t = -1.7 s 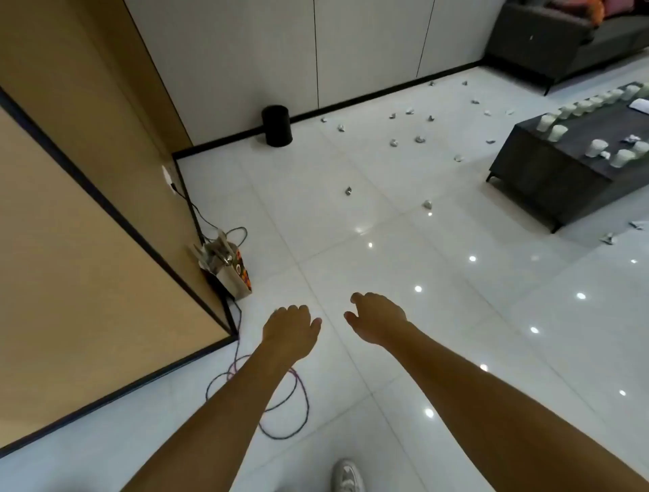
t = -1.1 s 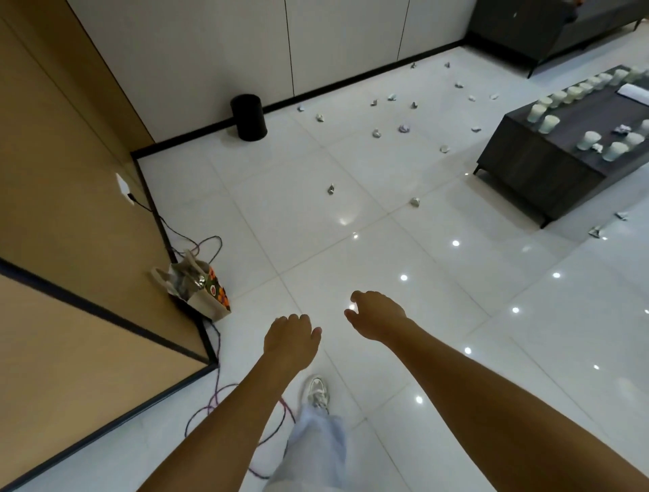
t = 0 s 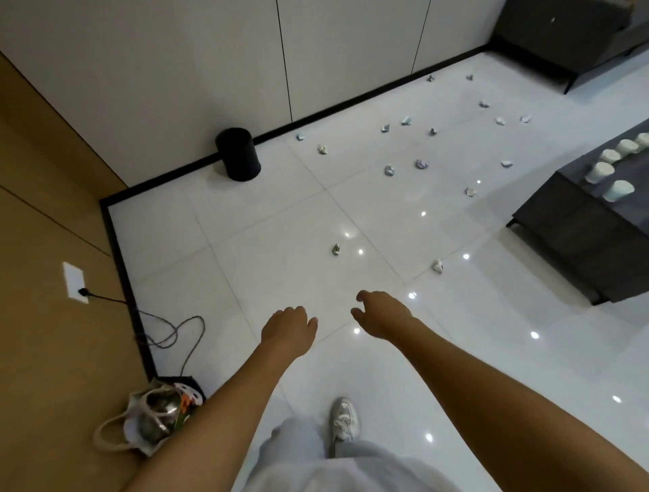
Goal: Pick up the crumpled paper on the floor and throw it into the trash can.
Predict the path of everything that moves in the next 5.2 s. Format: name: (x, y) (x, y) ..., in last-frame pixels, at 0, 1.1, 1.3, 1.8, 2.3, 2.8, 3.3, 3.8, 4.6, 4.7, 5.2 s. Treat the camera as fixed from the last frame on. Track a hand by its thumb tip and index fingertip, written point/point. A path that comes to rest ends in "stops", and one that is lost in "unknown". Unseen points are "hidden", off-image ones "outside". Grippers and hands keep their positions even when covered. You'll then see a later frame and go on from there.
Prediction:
left hand: (313, 313)/(298, 319) (270, 132)/(263, 141) (278, 102)/(271, 112) (280, 67)/(273, 76) (273, 38)/(267, 47) (286, 47)/(281, 56) (287, 97)/(283, 103) (286, 130)/(283, 134) (293, 128)/(290, 130) (296, 129)/(293, 130) (300, 134)/(299, 131)
right hand: (354, 305)/(360, 295) (298, 134)/(304, 136) (301, 108)/(308, 111) (303, 70)/(308, 75) (291, 38)/(297, 44) (304, 40)/(308, 46) (303, 92)/(307, 95) (298, 130)/(304, 129) (292, 135)/(295, 126) (293, 134)/(296, 125) (305, 140)/(308, 134)

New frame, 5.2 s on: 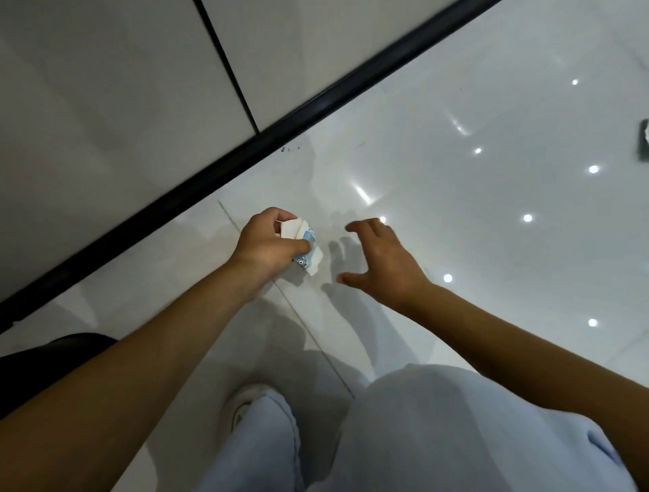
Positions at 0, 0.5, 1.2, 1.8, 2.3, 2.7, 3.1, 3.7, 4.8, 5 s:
crumpled blue and white paper cup: (303, 244) (296, 261) outside hidden hidden hidden hidden hidden hidden hidden
crumpled green and white paper cup: (400, 283) (398, 289) (9, 273) outside hidden hidden hidden hidden hidden hidden
crumpled blue and white paper cup: outside outside outside outside outside outside outside outside (598, 379) (583, 385)
left hand: (308, 244)/(300, 222) (299, 258)/(293, 237) outside outside outside (155, 206)/(153, 181) (524, 228)/(505, 208) outside outside (641, 397)/outside
right hand: (334, 276)/(344, 223) (404, 298)/(395, 266) (35, 304)/outside outside outside (279, 205)/(244, 143) (558, 287)/(572, 231) outside (635, 407)/outside (636, 418)/outside

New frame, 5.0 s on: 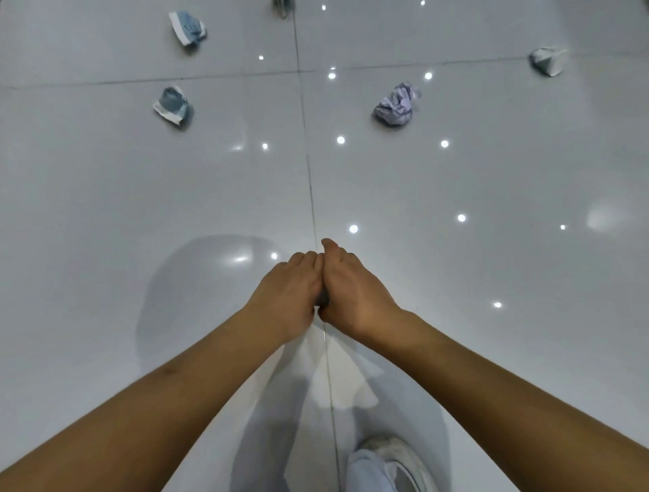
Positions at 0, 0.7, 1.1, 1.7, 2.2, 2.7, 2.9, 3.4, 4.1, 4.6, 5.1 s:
crumpled blue and white paper cup: (321, 295) (465, 364) (582, 461) (575, 447) (516, 409) hidden hidden hidden hidden hidden hidden
crumpled green and white paper cup: hidden outside outside outside (586, 490) hidden hidden hidden hidden hidden hidden
left hand: (308, 287)/(326, 266) (411, 345)/(427, 321) (505, 422)/(524, 393) (495, 411)/(515, 384) (438, 389)/(450, 349) unknown
right hand: (325, 300)/(322, 241) (464, 394)/(492, 347) outside outside outside/(585, 475) unknown

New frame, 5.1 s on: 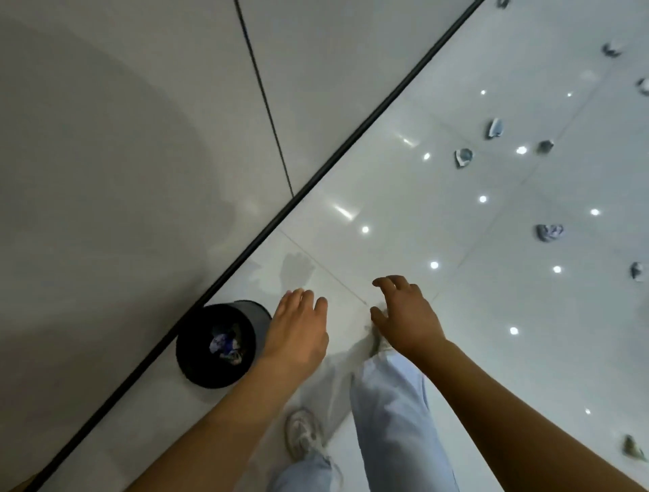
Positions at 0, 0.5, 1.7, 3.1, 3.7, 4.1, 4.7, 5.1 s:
crumpled blue and white paper cup: (463, 157) (463, 157) (463, 157) (498, 89) (527, 44) (531, 55) (497, 98) (534, 65)
crumpled blue and white paper cup: (494, 128) (494, 128) (494, 128) (494, 128) (494, 128) (494, 128) (493, 125) (543, 84)
left hand: (323, 317)/(323, 295) (468, 160)/(457, 153) (509, 57)/(504, 59) (506, 69)/(519, 75) (529, 23)/(538, 25) (533, 43)/(539, 40) (501, 90)/(509, 84) (539, 52)/(547, 50)
right hand: (374, 304)/(374, 277) (528, 174)/(532, 158) (515, 106)/(525, 104) (506, 75)/(528, 72) (551, 61)/(569, 64) (539, 88)/(554, 91) (490, 126)/(501, 125) (541, 84)/(550, 84)

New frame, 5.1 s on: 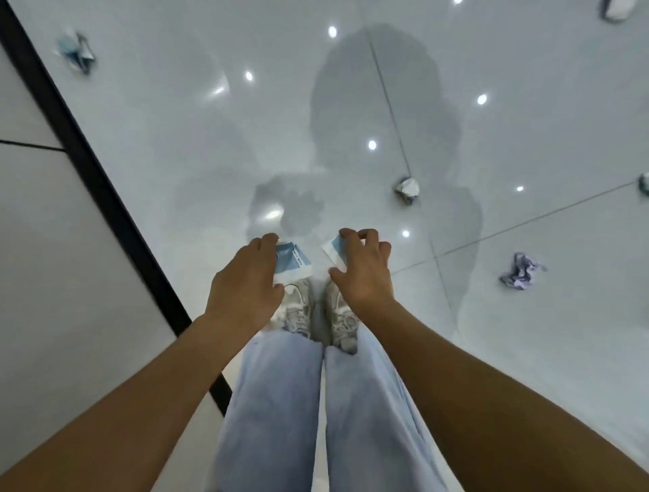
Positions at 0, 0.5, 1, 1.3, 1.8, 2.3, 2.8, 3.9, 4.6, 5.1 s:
crumpled blue and white paper cup: (292, 262) hidden hidden hidden hidden outside outside outside hidden hidden
crumpled blue and white paper cup: (336, 251) hidden hidden hidden outside outside outside hidden hidden hidden

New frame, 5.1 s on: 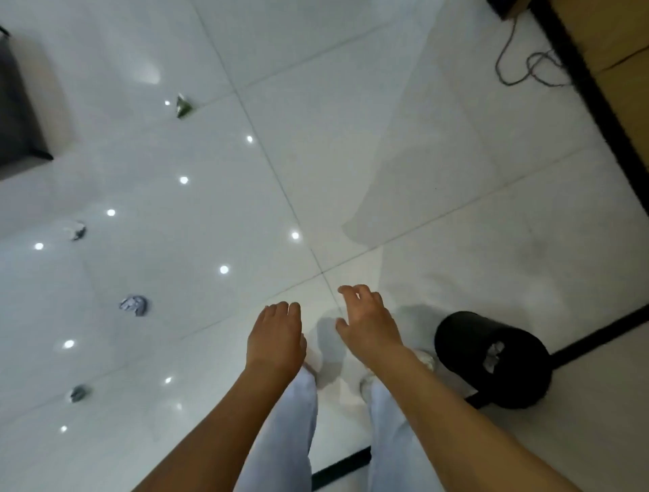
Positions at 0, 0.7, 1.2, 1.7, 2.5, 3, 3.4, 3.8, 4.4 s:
crumpled green and white paper cup: (182, 105) (182, 105) (182, 105) (182, 105) (183, 112) (106, 84) (34, 102) outside outside
left hand: (302, 324)/(299, 306) (115, 241)/(111, 231) (70, 109)/(67, 108) (68, 63)/(69, 65) (154, 129)/(150, 131) (103, 89)/(98, 88) (31, 111)/(32, 111) outside outside
right hand: (338, 312)/(339, 283) (150, 203)/(148, 180) (112, 74)/(110, 62) (99, 29)/(96, 24) (189, 107)/(181, 106) (111, 80)/(100, 86) (41, 94)/(21, 108) outside outside

